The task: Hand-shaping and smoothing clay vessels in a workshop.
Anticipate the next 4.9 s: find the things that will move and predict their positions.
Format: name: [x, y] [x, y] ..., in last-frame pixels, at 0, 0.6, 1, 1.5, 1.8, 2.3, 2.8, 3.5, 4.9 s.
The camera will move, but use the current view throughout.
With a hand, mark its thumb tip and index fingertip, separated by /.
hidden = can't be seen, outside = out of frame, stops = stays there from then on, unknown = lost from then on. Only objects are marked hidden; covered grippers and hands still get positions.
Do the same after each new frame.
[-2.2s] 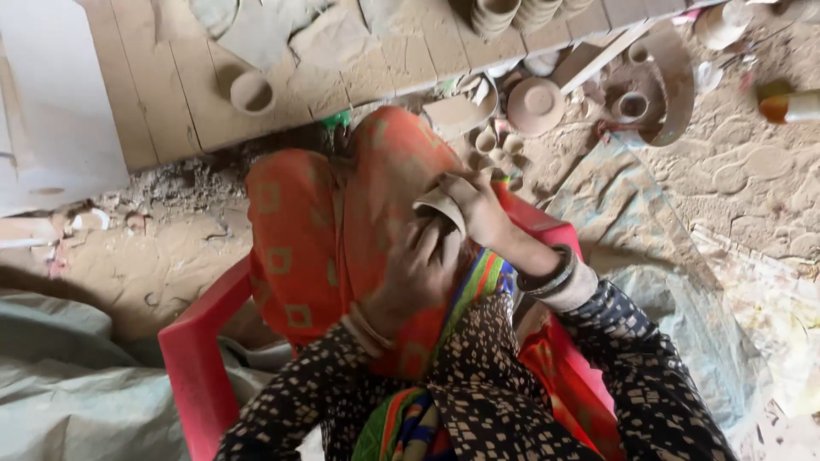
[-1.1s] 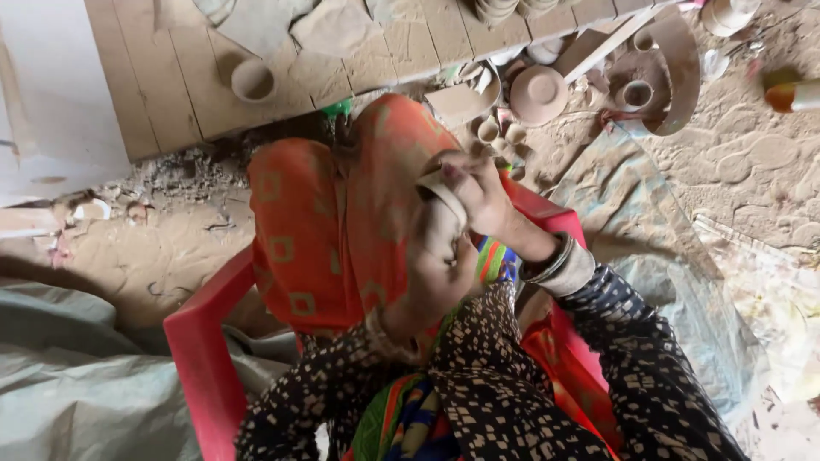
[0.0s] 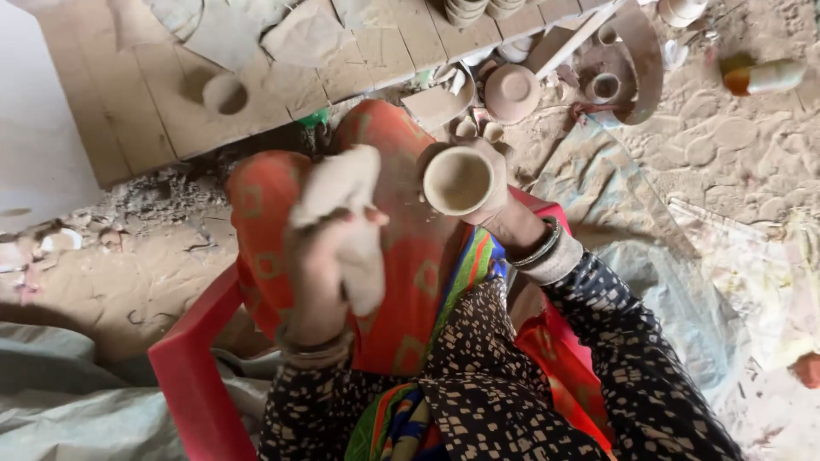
small ribbed clay cup: [461, 181] [410, 186] [396, 175] [398, 197] [400, 204] [390, 188] [374, 195] [366, 208] [399, 181]
worn piece of sandpaper: [346, 211] [362, 233] [353, 229] [375, 219] [380, 209] [387, 214] [358, 205] [334, 223] [364, 201]
left hand: [356, 220]/[361, 179] [346, 220]/[349, 190] [346, 217]/[355, 187] [386, 221]/[369, 178] [398, 213]/[386, 173] [393, 212]/[384, 182] [379, 207]/[371, 173] [321, 210]/[334, 205] [399, 210]/[389, 186]
right hand: [465, 143]/[436, 157] [444, 170]/[419, 154] [435, 182]/[421, 181] [412, 216]/[397, 201] [404, 218]/[394, 205] [396, 217]/[386, 198] [386, 230]/[373, 214] [397, 237]/[376, 217] [408, 206]/[403, 197]

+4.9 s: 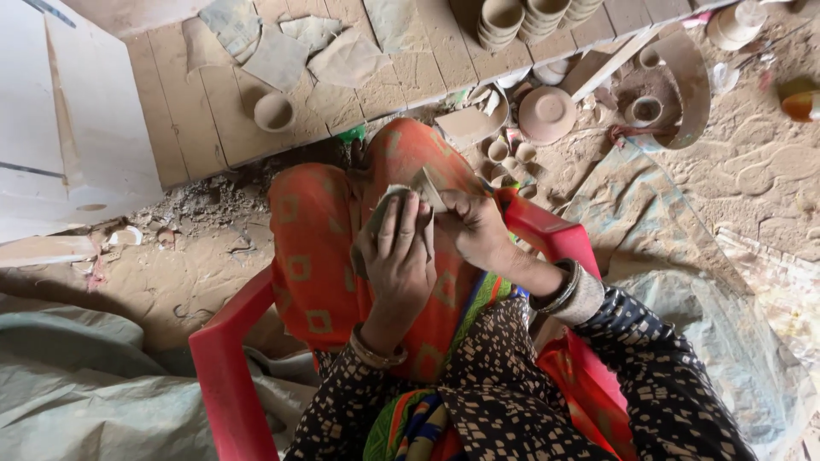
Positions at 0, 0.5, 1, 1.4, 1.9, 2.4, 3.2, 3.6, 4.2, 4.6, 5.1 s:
small ribbed clay cup: [427, 193] [419, 202] [420, 200] [424, 197] [431, 191] [433, 186] [427, 200] [430, 195] [431, 198] [431, 193] [416, 208]
worn piece of sandpaper: [392, 211] [383, 200] [355, 228] [376, 229] [411, 226] [411, 212] [362, 223] [400, 211] [406, 209] [409, 198] [382, 228]
left hand: [425, 221]/[416, 198] [400, 211]/[396, 188] [350, 229]/[359, 211] [384, 234]/[382, 194] [426, 228]/[406, 191] [431, 222]/[412, 186] [356, 226]/[367, 199] [434, 236]/[428, 202] [440, 220]/[432, 199] [433, 217]/[429, 193] [379, 196]/[393, 179]
right hand: [434, 218]/[429, 209] [430, 225]/[427, 217] [444, 221]/[430, 203] [448, 218]/[434, 197] [438, 219]/[429, 204] [439, 216]/[431, 205] [451, 216]/[432, 197] [435, 223]/[425, 205] [446, 220]/[430, 202] [442, 216]/[429, 200] [435, 232]/[420, 221]

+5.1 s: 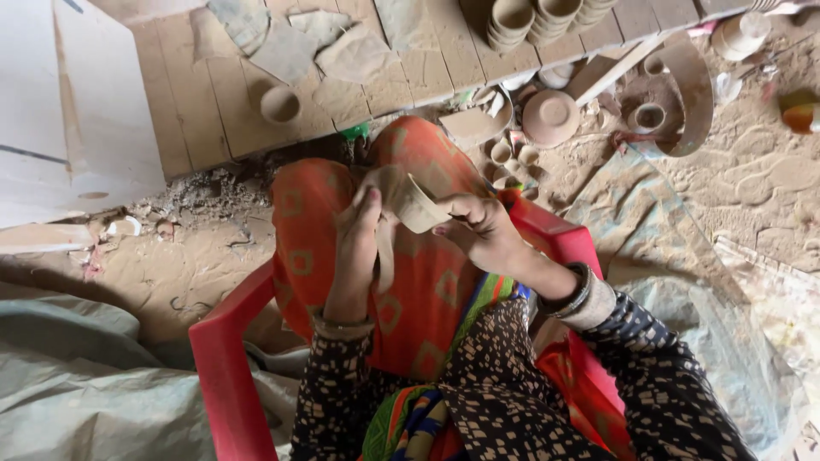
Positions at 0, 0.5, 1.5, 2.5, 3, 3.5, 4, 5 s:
small ribbed clay cup: [419, 205] [426, 198] [451, 186] [468, 184] stops
worn piece of sandpaper: [384, 224] [372, 219] [411, 207] [434, 216] stops
left hand: [383, 192]/[397, 177] [356, 213]/[374, 190] [449, 218]/[441, 195] [476, 226]/[467, 204] [477, 220]/[465, 201] [474, 216]/[462, 196] [474, 223]/[462, 202] [472, 224]/[465, 202]
right hand: [437, 230]/[423, 218] [444, 222]/[434, 209] [478, 173]/[461, 172] [496, 156]/[478, 161] [491, 157]/[471, 168] [488, 158]/[474, 160] [489, 156]/[472, 164] [493, 153]/[479, 156]

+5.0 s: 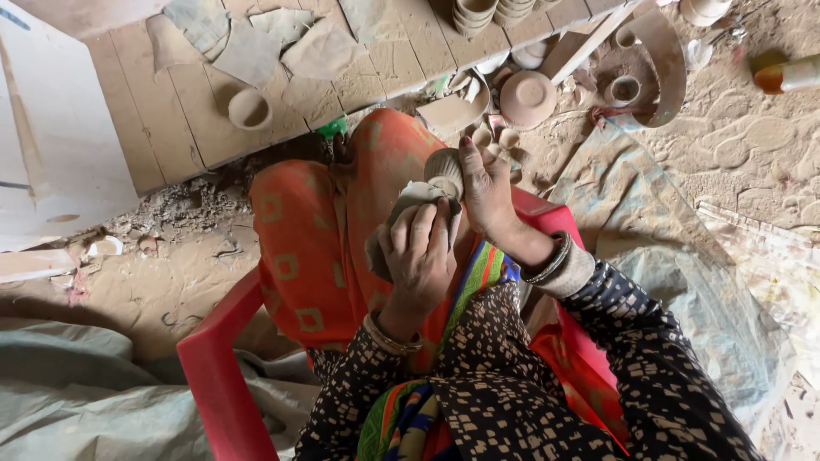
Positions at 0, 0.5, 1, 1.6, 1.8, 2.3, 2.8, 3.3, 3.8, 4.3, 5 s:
right hand: [468, 143]/[454, 148] [465, 149]/[447, 163] [472, 142]/[456, 158] [463, 146]/[450, 153] [463, 148]/[448, 156] [464, 144]/[446, 157] [460, 147]/[444, 160] [470, 143]/[463, 162] [468, 146]/[451, 158] stops

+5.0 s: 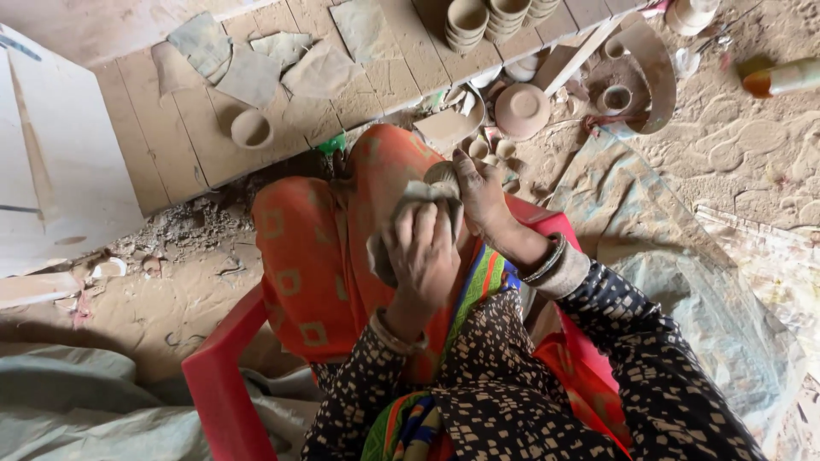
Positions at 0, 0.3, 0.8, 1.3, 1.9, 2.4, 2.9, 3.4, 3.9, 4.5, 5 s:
small ribbed clay cup: [442, 181] [442, 186] [447, 149] [416, 182] [402, 204] [404, 206] [406, 215] [413, 228] [390, 228] [414, 225] [424, 219]
worn piece of sandpaper: [410, 211] [404, 192] [342, 219] [371, 229] [374, 249] [345, 247] [342, 247] [375, 221] [375, 278] [383, 226] [382, 220]
left hand: [449, 216]/[442, 197] [426, 195]/[421, 180] [325, 203]/[330, 184] [334, 206]/[352, 172] [332, 224]/[352, 191] [314, 237]/[332, 195] [319, 242]/[336, 197] [386, 210]/[380, 172] [350, 210]/[391, 188] [395, 233]/[386, 193] [404, 231]/[392, 196]
right hand: [459, 153]/[444, 162] [456, 150]/[439, 159] [436, 182]/[446, 172] [437, 195]/[417, 182] [428, 210]/[415, 202] [423, 232]/[408, 216] [417, 244]/[404, 227] [412, 252]/[398, 246] [410, 252]/[395, 241] [419, 241]/[410, 240] [425, 240]/[414, 238]

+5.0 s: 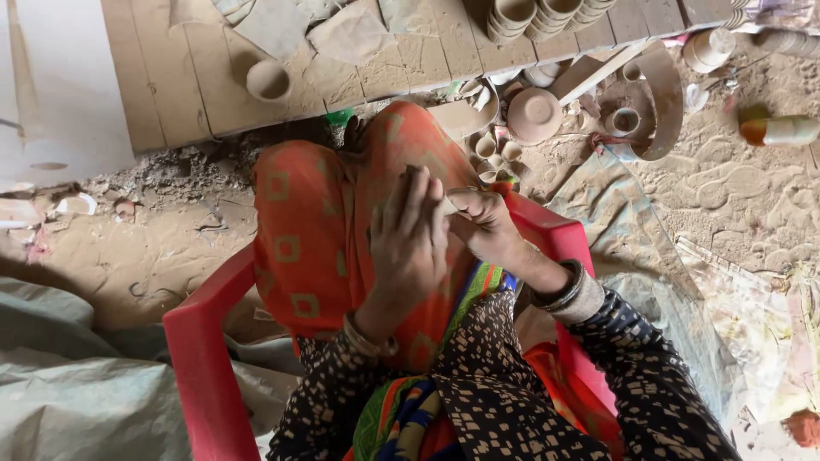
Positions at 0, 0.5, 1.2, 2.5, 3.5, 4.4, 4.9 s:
small ribbed clay cup: [443, 205] [422, 203] outside outside outside outside hidden
worn piece of sandpaper: [413, 199] [362, 213] [322, 214] [341, 214] [351, 205] [342, 206] [344, 180]
small ribbed clay cup: hidden hidden outside outside [468, 43] [471, 111] [479, 152]
left hand: [433, 213]/[427, 175] [354, 195]/[364, 178] [297, 117]/[326, 100] [239, 181]/[264, 165] [285, 214]/[313, 190] [309, 178]/[336, 157] [308, 154]/[337, 128]
right hand: [443, 226]/[434, 222] [436, 227]/[429, 214] outside outside [504, 32]/[439, 38] [447, 72]/[420, 121] [495, 122]/[453, 139]

